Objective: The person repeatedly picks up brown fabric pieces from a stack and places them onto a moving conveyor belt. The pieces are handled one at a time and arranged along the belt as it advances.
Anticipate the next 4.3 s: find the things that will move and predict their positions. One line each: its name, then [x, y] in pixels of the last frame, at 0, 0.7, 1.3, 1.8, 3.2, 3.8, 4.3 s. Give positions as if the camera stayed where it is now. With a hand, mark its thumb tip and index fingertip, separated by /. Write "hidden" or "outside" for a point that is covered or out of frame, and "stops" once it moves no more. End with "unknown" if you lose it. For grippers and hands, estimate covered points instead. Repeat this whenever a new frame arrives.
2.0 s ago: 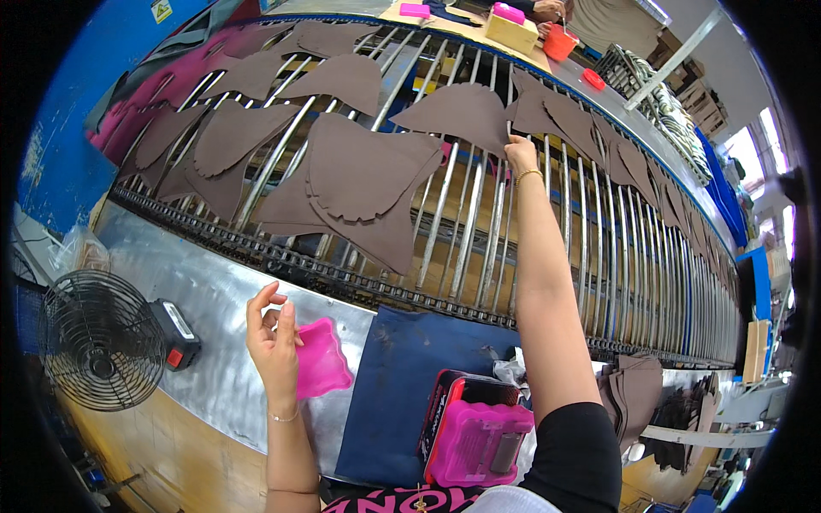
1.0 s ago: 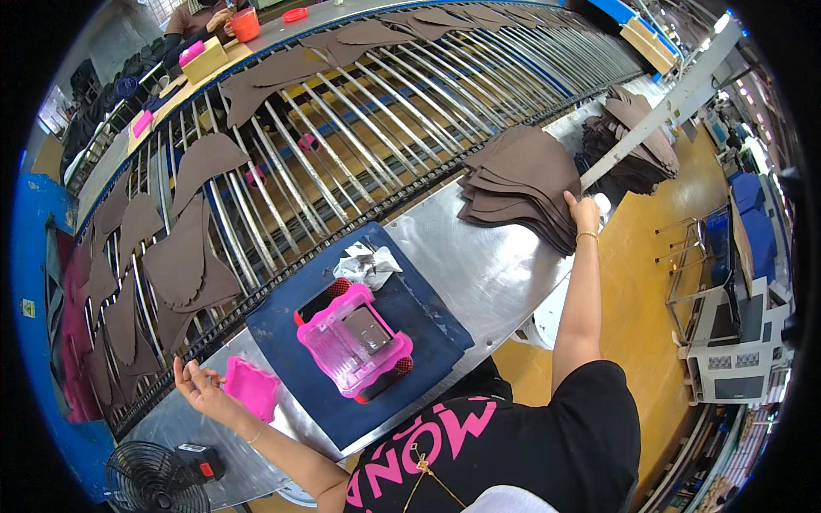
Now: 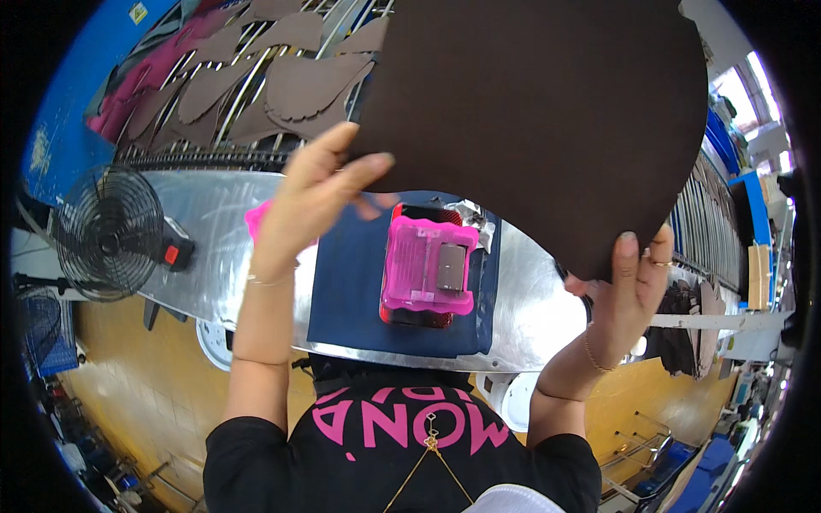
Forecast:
brown fabric piece: [539, 115] [460, 170] [616, 285] [435, 110] [415, 143] stops
brown fabric piece: hidden [605, 249] [605, 249] [605, 249] [669, 173] [434, 126] [516, 239]
left hand: [390, 163]/[390, 137] [283, 225]/[282, 219] [476, 269]/[469, 257] [367, 138]/[357, 134] [430, 159]/[422, 114] [229, 174]/[231, 161] [363, 233]/[361, 227]
right hand: [622, 238]/[624, 213] [502, 266]/[505, 261] [647, 324]/[646, 320] [502, 152]/[505, 144] [693, 270]/[696, 266] [462, 250]/[477, 240] [528, 288]/[533, 282]

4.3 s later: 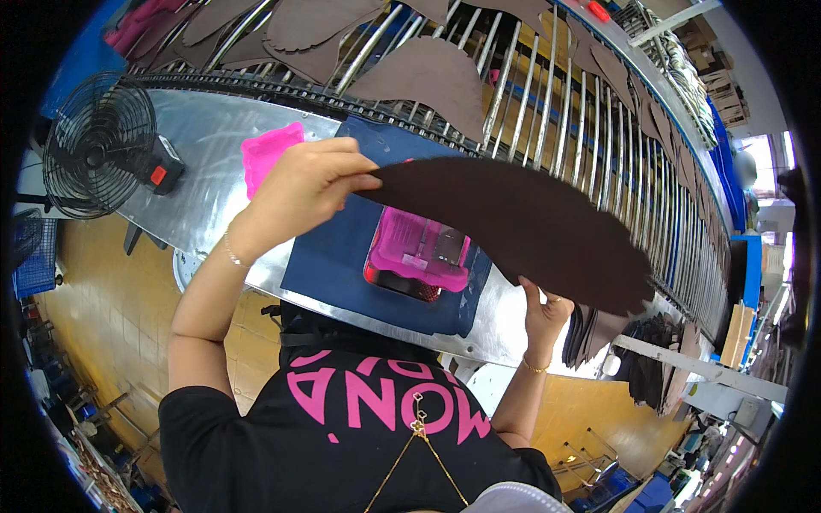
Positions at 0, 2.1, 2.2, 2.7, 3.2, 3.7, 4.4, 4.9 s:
brown fabric piece: [526, 224] [398, 57] stops
brown fabric piece: [616, 287] [616, 287] [616, 287] [611, 287] [628, 279] [518, 67] [517, 229] [654, 267]
left hand: [367, 181]/[367, 174] [254, 70]/[239, 25] [259, 73]/[247, 27] [313, 71]/[309, 24] [337, 99]/[340, 45] [306, 71]/[316, 58] [359, 175]/[359, 168] [556, 258]/[555, 213]
right hand: [522, 278]/[530, 273] [555, 151]/[558, 147] [591, 198]/[595, 194] [599, 321]/[604, 340] [624, 320]/[636, 311] [527, 205]/[539, 188] [523, 275]/[525, 269] [663, 351]/[665, 342]

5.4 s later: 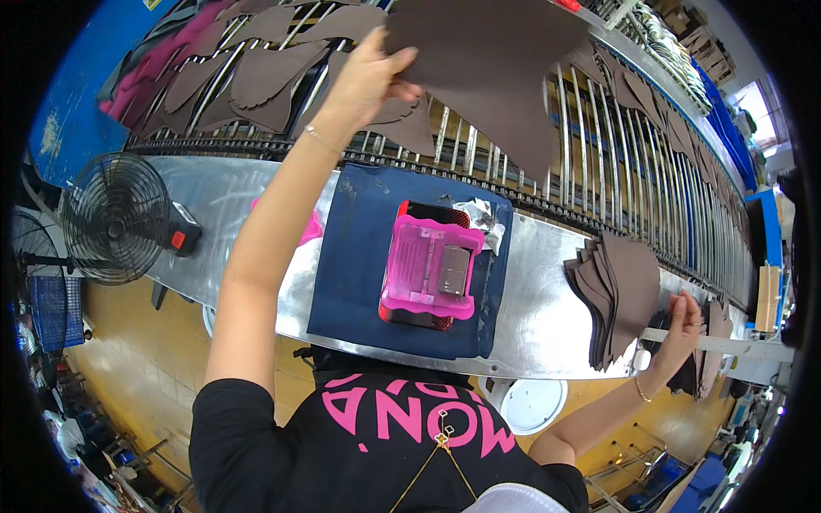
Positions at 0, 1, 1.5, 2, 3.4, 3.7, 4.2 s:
brown fabric piece: [488, 64] [381, 99] stops
brown fabric piece: [632, 285] [632, 285] [630, 281] [652, 257] [513, 284] [646, 291] [580, 164]
left hand: [418, 51]/[408, 33] [347, 94]/[323, 83] [338, 93]/[319, 73] [419, 123]/[420, 98] [399, 251]/[400, 245] [515, 274]/[546, 223] [517, 130]/[502, 92]
right hand: [681, 299]/[680, 292] [630, 331]/[638, 332] [617, 319]/[629, 333] [652, 287]/[658, 275] [552, 317]/[557, 312] [680, 329]/[690, 319] [669, 132]/[653, 122]

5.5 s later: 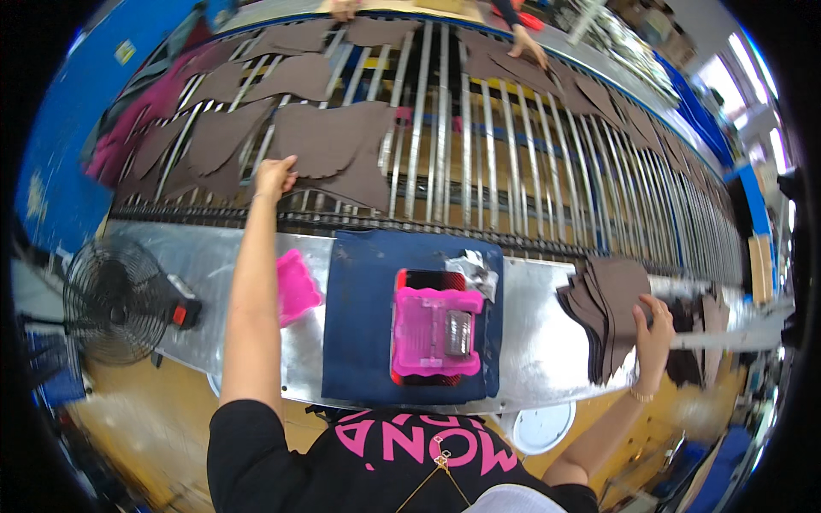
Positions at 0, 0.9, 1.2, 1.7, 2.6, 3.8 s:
brown fabric piece: [621, 298] [633, 290] [594, 202] [458, 214] [628, 282] [491, 187]
left hand: [300, 154]/[295, 164] [374, 188]/[369, 174] [447, 224]/[437, 191] [233, 249]/[234, 230] [497, 317]/[496, 293] [340, 237]/[341, 208]
right hand: [639, 315]/[646, 305] [646, 325]/[655, 323] [657, 298]/[658, 284] [467, 315]/[471, 307] [650, 321]/[652, 309] [618, 337]/[624, 355]

